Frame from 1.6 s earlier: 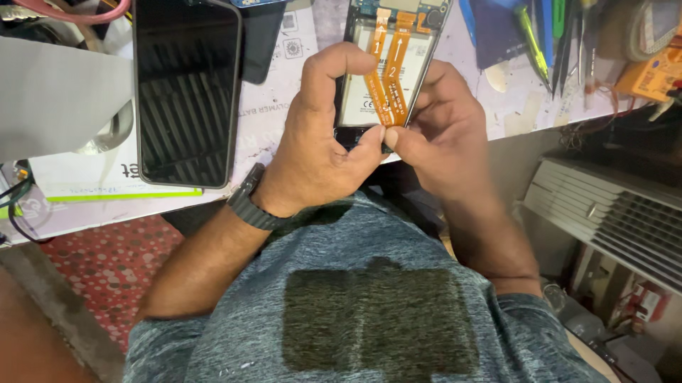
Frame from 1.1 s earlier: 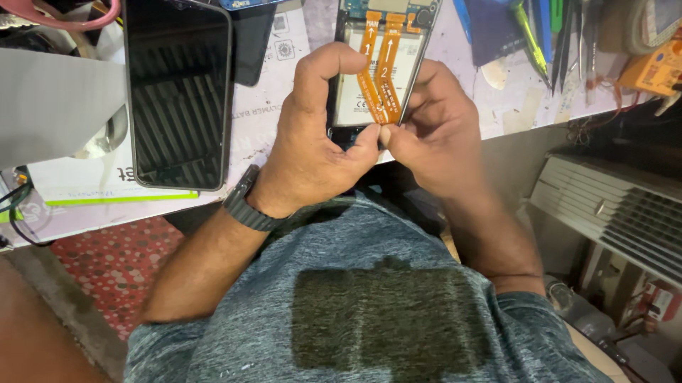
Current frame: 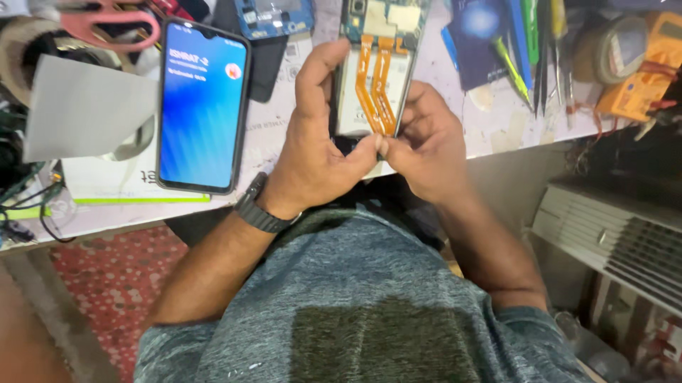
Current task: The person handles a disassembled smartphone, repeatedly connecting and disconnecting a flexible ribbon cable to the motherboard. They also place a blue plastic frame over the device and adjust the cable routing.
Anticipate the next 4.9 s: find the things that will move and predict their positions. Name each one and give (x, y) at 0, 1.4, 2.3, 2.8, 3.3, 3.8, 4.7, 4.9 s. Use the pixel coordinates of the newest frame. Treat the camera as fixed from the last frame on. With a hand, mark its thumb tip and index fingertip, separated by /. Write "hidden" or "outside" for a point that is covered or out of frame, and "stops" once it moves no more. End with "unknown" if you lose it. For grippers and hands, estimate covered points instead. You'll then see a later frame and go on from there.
disassembled smartphone with orange ribbon cables: (377, 66) (379, 117) (377, 122) (376, 120) (375, 121) (371, 120) (376, 123) (377, 123)
left hand: (372, 139)/(333, 52) (365, 113)/(362, 86) (362, 111)/(355, 89) (361, 114)/(357, 88) (362, 111)/(353, 91) (359, 106)/(348, 96) (362, 111)/(357, 93) (363, 110)/(360, 92)
right hand: (381, 139)/(384, 94) (385, 111)/(404, 73) (376, 111)/(391, 69) (374, 108)/(388, 68) (373, 109)/(386, 66) (374, 122)/(381, 88) (375, 112)/(388, 94) (384, 118)/(391, 89)

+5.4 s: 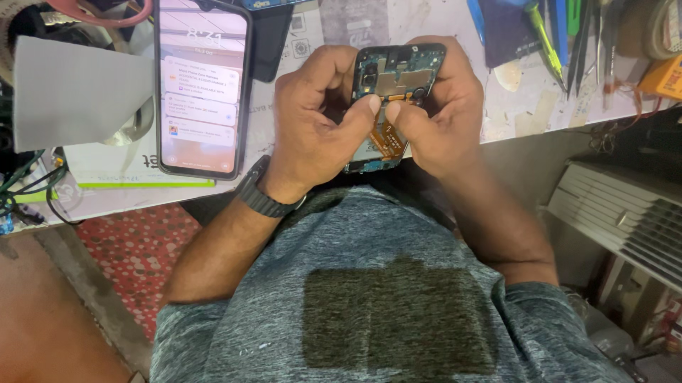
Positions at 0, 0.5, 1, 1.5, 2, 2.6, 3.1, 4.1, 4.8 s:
left hand: (377, 94)/(369, 73) (370, 96)/(370, 78) (375, 100)/(371, 72) (371, 94)/(364, 73) (369, 97)/(362, 79) (375, 109)/(369, 78) stops
right hand: (396, 105)/(404, 67) (398, 96)/(408, 65) (389, 97)/(404, 63) (385, 100)/(400, 59) (381, 101)/(399, 71) (395, 101)/(411, 63) (375, 135)/(434, 22) (377, 135)/(427, 22) (386, 100)/(418, 28)

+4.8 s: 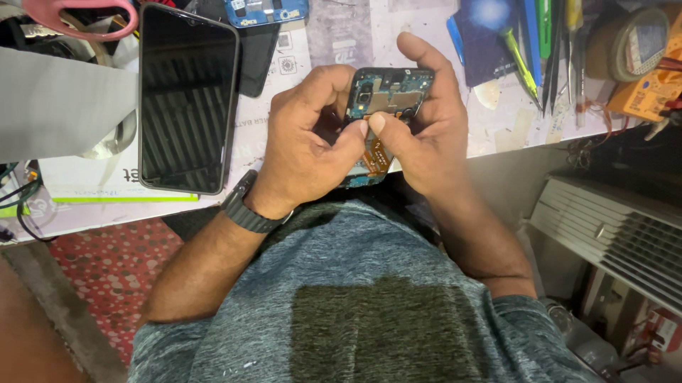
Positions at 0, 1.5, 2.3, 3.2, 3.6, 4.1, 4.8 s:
disassembled smartphone with orange ribbon cables: (379, 126) (371, 121) (371, 123) (364, 125) (364, 121) (362, 113) (358, 101)
left hand: (364, 119)/(359, 90) (354, 103)/(350, 84) (358, 107)/(351, 84) (350, 102)/(343, 84) (340, 90)/(315, 111) (342, 88)/(335, 101) (353, 106)/(325, 88)
right hand: (377, 116)/(408, 48) (377, 123)/(394, 57) (374, 108)/(380, 95) (374, 119)/(364, 99) (377, 148)/(365, 131) (379, 156)/(373, 131) (373, 155)/(375, 128)

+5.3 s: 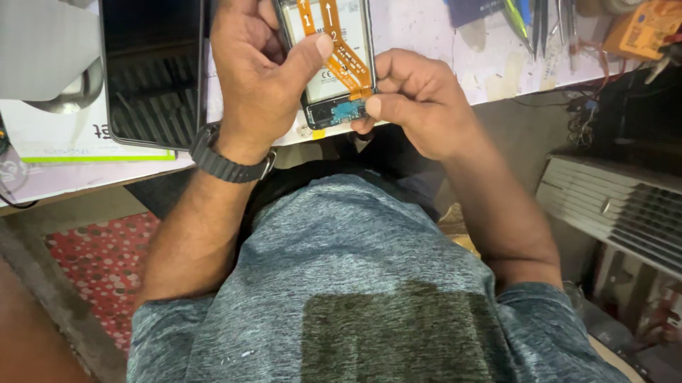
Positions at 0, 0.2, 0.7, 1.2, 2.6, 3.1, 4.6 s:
disassembled smartphone with orange ribbon cables: (330, 38) (332, 37) (331, 25) (339, 29) (333, 44) (359, 22) (336, 41)
left hand: (329, 33)/(296, 10) (327, 35)/(298, 7) (335, 37)/outside (338, 38)/outside (312, 23)/outside (343, 61)/outside (199, 126)/(114, 67)
right hand: (373, 103)/(360, 87) (360, 106)/(358, 84) (353, 90)/(353, 65) (351, 69)/(340, 37) (351, 83)/(337, 48) (371, 68)/(357, 37) (375, 36)/(396, 0)

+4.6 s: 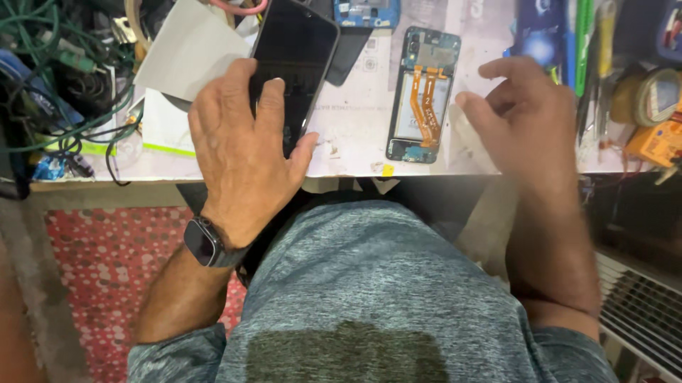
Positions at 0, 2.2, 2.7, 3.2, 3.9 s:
blue plastic phone frame: (367, 11) hidden outside outside outside
left hand: (310, 138)/(277, 81) (398, 162)/(396, 129) (400, 171)/(394, 147) (406, 177)/(400, 152) (388, 127)/(378, 109)
right hand: (462, 100)/(484, 78) (469, 59)/(477, 40) outside outside (472, 15)/outside

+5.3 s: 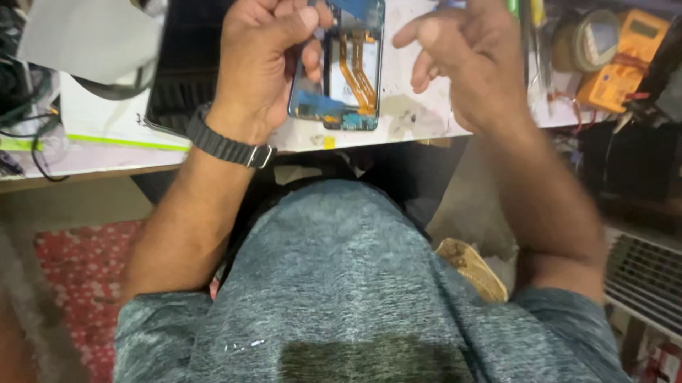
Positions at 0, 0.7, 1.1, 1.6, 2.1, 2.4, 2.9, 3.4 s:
blue plastic phone frame: (339, 43) (363, 53) (366, 48) (364, 48) (368, 46) (372, 40) (378, 50) (375, 53)
left hand: (312, 9)/(318, 14) (346, 13)/(353, 29) (333, 101)/(317, 44) (344, 119)/(335, 58) (348, 118)/(336, 60) (347, 120)/(339, 59) (353, 124)/(343, 67) (352, 125)/(344, 72)
right hand: (434, 26)/(436, 10) (407, 48)/(408, 31) (395, 45)/(397, 34) (391, 43)/(390, 27) (396, 40)/(396, 26) (399, 40)/(401, 22) (402, 48)/(402, 27) (400, 49)/(404, 18)

